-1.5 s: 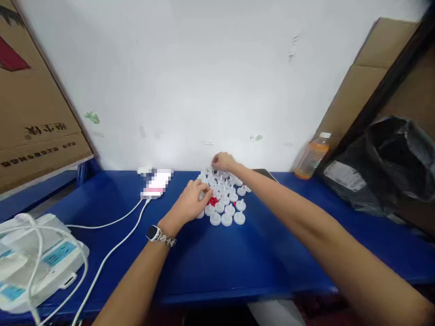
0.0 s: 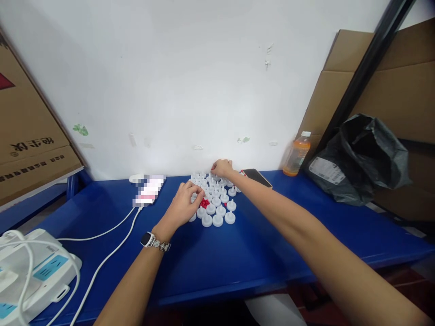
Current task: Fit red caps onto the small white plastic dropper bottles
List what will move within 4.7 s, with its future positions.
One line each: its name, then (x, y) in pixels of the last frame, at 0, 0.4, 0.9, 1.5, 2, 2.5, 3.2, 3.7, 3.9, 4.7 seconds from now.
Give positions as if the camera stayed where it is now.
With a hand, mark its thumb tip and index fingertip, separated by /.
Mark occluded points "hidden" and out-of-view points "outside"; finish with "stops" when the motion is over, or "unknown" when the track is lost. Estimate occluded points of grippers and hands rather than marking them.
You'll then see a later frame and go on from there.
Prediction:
white plastic dropper piece: hidden (219, 179) (209, 187) (226, 182) (238, 202) (235, 209) hidden hidden hidden hidden
left hand: (205, 192)/(203, 199) (204, 188)/(204, 189) (202, 181)/(204, 191) (202, 193)/(201, 198) (212, 199)/(212, 203) (212, 200)/(211, 203) (199, 191)/(198, 197) (200, 202)/(199, 203) (195, 209)/(191, 207) (196, 205)/(196, 208)
right hand: (213, 171)/(213, 171) (213, 181)/(208, 178) (209, 188)/(201, 183) (224, 184)/(222, 181) (238, 206)/(239, 205) (235, 209)/(234, 206) (222, 199)/(224, 200) (218, 202)/(219, 202) (217, 216)/(218, 210) (204, 206)/(205, 208)

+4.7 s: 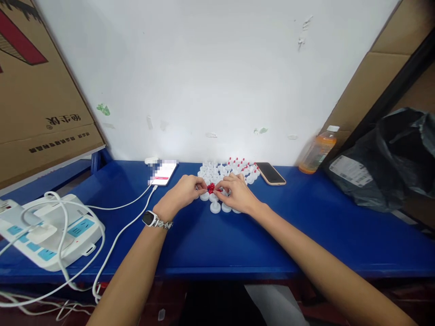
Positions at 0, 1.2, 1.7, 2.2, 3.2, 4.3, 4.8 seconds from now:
white plastic dropper piece: hidden (251, 177) (237, 178) (237, 174) (237, 189) hidden hidden
left hand: (207, 190)/(206, 193) (238, 176)/(235, 180) (233, 173)/(226, 182) (213, 175)/(210, 183) (224, 183)/(222, 189) (230, 178)/(226, 180) (228, 177)/(226, 184)
right hand: (215, 192)/(216, 193) (249, 178)/(251, 176) (232, 178)/(229, 176) (231, 174)/(229, 172) (238, 187)/(236, 187) (237, 177)/(232, 173) (231, 183)/(228, 177)

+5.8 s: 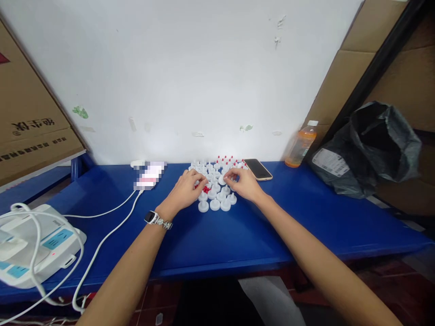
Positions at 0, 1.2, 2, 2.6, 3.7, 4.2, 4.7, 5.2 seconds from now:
left hand: (208, 180)/(207, 185) (212, 184)/(211, 188) (212, 183)/(211, 188) (211, 177)/(208, 183) (208, 168)/(207, 182) (208, 169)/(208, 183) (208, 170)/(207, 181) (211, 171)/(211, 184)
right hand: (227, 180)/(225, 180) (223, 180)/(224, 179) (228, 164)/(229, 164) (211, 182)/(209, 175) (212, 177)/(210, 172) (212, 180)/(210, 175) (209, 179)/(209, 173) (213, 168)/(213, 172)

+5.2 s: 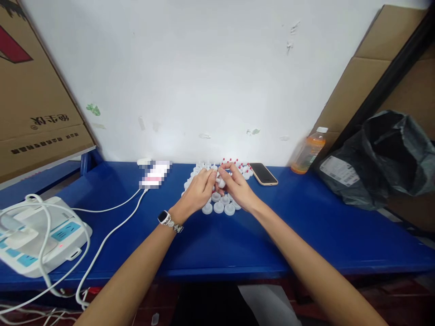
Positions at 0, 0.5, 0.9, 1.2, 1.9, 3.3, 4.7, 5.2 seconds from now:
white plastic dropper piece: (221, 182) (216, 176) (220, 182) (229, 175) (226, 182) hidden hidden hidden
white plastic dropper piece: hidden hidden hidden hidden hidden hidden (225, 162) (217, 181)
left hand: (217, 173)/(217, 186) (212, 169)/(213, 179) (218, 177)/(215, 188) (201, 166)/(199, 179) (218, 183)/(213, 187) (204, 192)/(201, 195) (212, 178)/(209, 182) (214, 178)/(212, 184)
right hand: (219, 170)/(219, 174) (216, 180)/(212, 173) (219, 171)/(218, 180) (225, 178)/(225, 170) (228, 177)/(227, 179) (223, 184)/(221, 186) (223, 160)/(222, 160) (214, 182)/(212, 174)

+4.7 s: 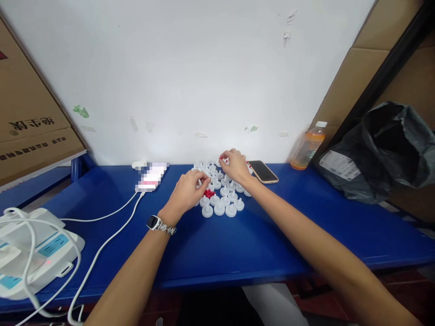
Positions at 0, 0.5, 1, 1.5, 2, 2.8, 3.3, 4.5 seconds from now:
white plastic dropper piece: (224, 162) (216, 182) (229, 176) (218, 186) (219, 187) (221, 190) hidden hidden
white plastic dropper piece: hidden hidden hidden hidden hidden hidden (227, 164) (227, 174)
left hand: (211, 179)/(209, 184) (213, 179)/(211, 186) (204, 182)/(203, 185) (212, 183)/(212, 185) (211, 180)/(212, 183) (210, 181)/(213, 183) (211, 179)/(213, 180) (203, 175)/(200, 185)
right hand: (222, 160)/(221, 160) (213, 184)/(211, 176) (224, 177)/(223, 176) (222, 183)/(219, 184) (222, 186)/(220, 189) (222, 186)/(220, 190) (227, 162)/(229, 161) (226, 175)/(224, 172)

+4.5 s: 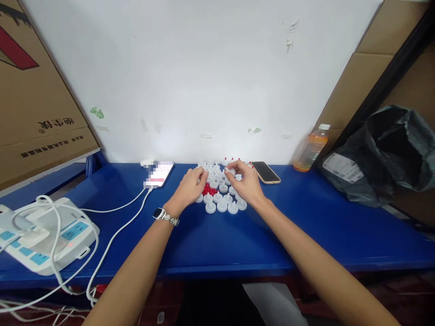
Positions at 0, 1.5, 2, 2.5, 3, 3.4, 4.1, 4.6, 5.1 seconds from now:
white plastic dropper piece: hidden (227, 163) (225, 163) (221, 180) (219, 175) (220, 175) (220, 180) (229, 188) hidden
left hand: (207, 173)/(204, 182) (216, 175)/(215, 179) (212, 171)/(210, 174) (217, 176)/(215, 183) (214, 167)/(214, 179) (215, 169)/(210, 178) (213, 181)/(211, 185) stops
right hand: (229, 173)/(228, 170) (227, 160)/(230, 161) (223, 161)/(221, 159) (219, 181)/(216, 174) (220, 175)/(212, 170) (224, 174)/(215, 170) (226, 179)/(224, 180) (229, 180)/(227, 183) (219, 186)/(226, 188)

